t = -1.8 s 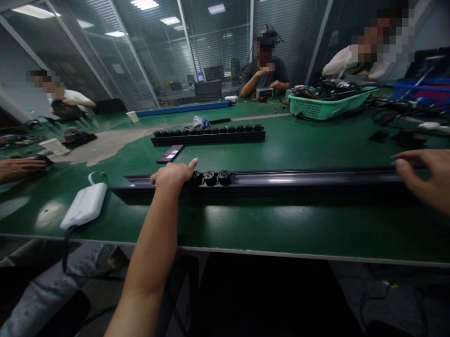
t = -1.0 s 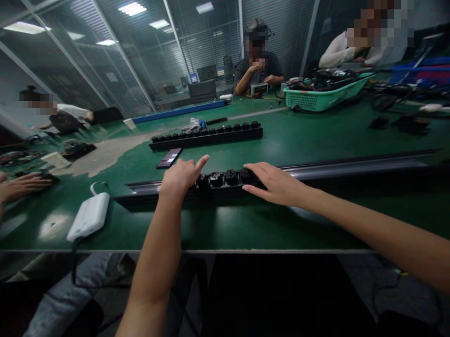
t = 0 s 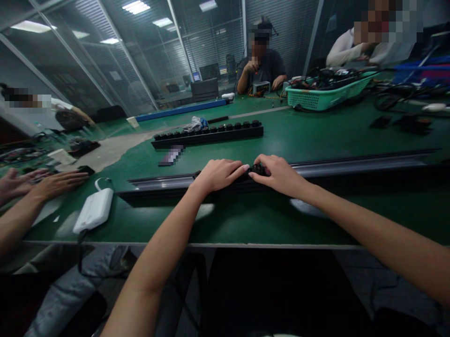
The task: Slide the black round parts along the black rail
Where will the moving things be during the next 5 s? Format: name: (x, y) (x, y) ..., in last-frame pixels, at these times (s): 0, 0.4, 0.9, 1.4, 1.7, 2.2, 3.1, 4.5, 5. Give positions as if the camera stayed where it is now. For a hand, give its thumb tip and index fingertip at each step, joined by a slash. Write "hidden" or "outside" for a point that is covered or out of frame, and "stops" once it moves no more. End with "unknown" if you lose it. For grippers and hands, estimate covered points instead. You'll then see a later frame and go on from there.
black round part: (261, 169) (264, 169) (265, 169) (268, 168) (269, 168) (271, 168) (274, 168) (278, 168) (280, 166)
right hand: (251, 174)/(256, 170) (255, 172)/(259, 169) (255, 173)/(259, 169) (260, 173)/(264, 168) (260, 173)/(264, 169) (262, 172)/(266, 168) (265, 174)/(267, 169) (269, 172)/(272, 169) (270, 170)/(273, 168)

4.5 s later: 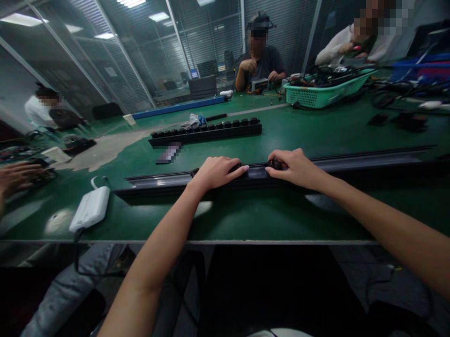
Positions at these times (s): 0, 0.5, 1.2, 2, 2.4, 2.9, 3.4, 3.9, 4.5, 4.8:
black round part: (276, 165) (278, 163) (280, 162) (283, 163) (284, 162) (288, 162) (290, 160) (293, 160) (294, 162) (296, 161)
right hand: (268, 169)/(270, 166) (268, 167)/(271, 165) (270, 167)/(274, 165) (273, 167)/(276, 165) (274, 167)/(277, 164) (278, 166)/(281, 164) (281, 166)/(284, 163) stops

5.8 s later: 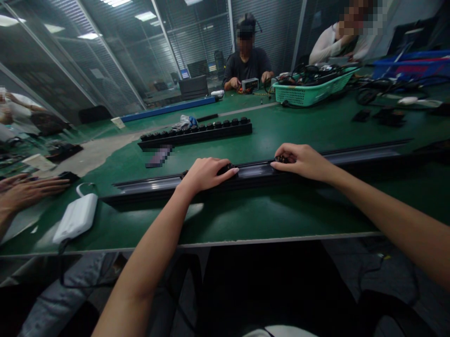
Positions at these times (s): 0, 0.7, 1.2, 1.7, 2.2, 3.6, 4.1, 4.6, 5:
black round part: (285, 159) (287, 158) (288, 158) (289, 157) (290, 159) (296, 156) (297, 158) stops
right hand: (272, 166)/(278, 162) (277, 164)/(281, 162) (279, 163)/(283, 161) (279, 163)/(284, 161) (279, 165)/(286, 162) (284, 165)/(291, 159) (286, 162)/(290, 160) (287, 163)/(293, 160) (289, 161)/(295, 160)

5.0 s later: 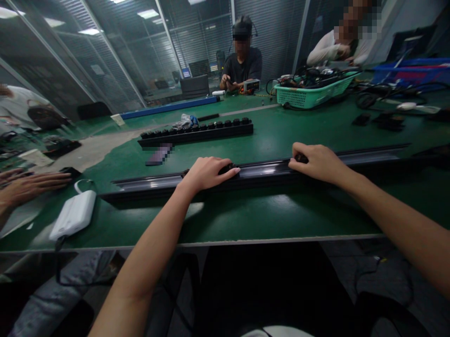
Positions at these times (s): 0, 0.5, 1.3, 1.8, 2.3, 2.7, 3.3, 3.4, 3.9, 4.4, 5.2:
black round part: (301, 158) (302, 158) (306, 159) (307, 158) (308, 158) (311, 157) (311, 157) (312, 157) (315, 157) stops
right hand: (290, 162)/(296, 161) (291, 162)/(296, 161) (293, 162)/(298, 161) (294, 162)/(300, 161) (296, 163)/(301, 161) (298, 163)/(304, 160) (299, 163)/(304, 160) (299, 163)/(304, 160) (301, 163)/(307, 159) stops

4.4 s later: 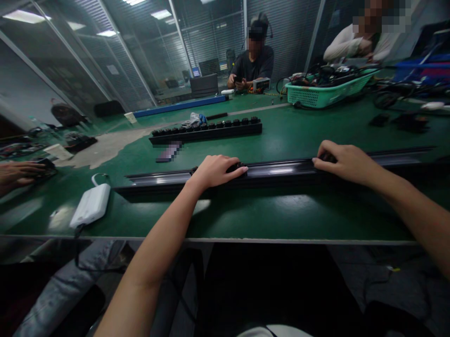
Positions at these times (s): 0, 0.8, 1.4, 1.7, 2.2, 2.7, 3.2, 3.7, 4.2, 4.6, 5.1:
black round part: (328, 158) (330, 158) (331, 158) (333, 157) (334, 157) (337, 156) (339, 156) (343, 155) (346, 155) (348, 154) (350, 156)
right hand: (311, 163)/(320, 160) (314, 163)/(322, 160) (315, 162)/(323, 159) (316, 162)/(323, 160) (317, 162)/(324, 160) (319, 162)/(328, 160) (323, 161)/(331, 158) (326, 161)/(333, 159) (329, 161)/(335, 159) (331, 161)/(338, 159) (332, 160)/(341, 157)

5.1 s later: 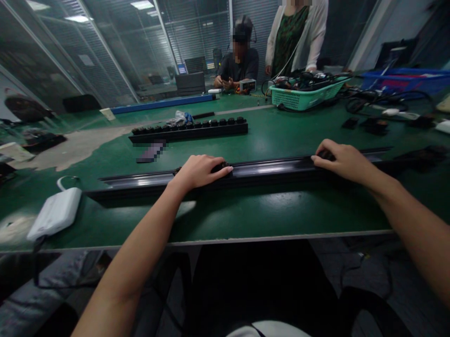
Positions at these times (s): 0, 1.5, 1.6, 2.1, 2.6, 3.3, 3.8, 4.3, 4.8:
black round part: (327, 155) (340, 152) (340, 152) (343, 153) (348, 152) (354, 151) (356, 151) (360, 149) (362, 149)
right hand: (312, 159)/(319, 157) (324, 158)/(330, 156) (324, 158)/(330, 156) (323, 158)/(330, 155) (330, 157)/(335, 155) (335, 156)/(340, 154) (337, 156)/(342, 153) (342, 155)/(352, 150) (341, 153)/(354, 151)

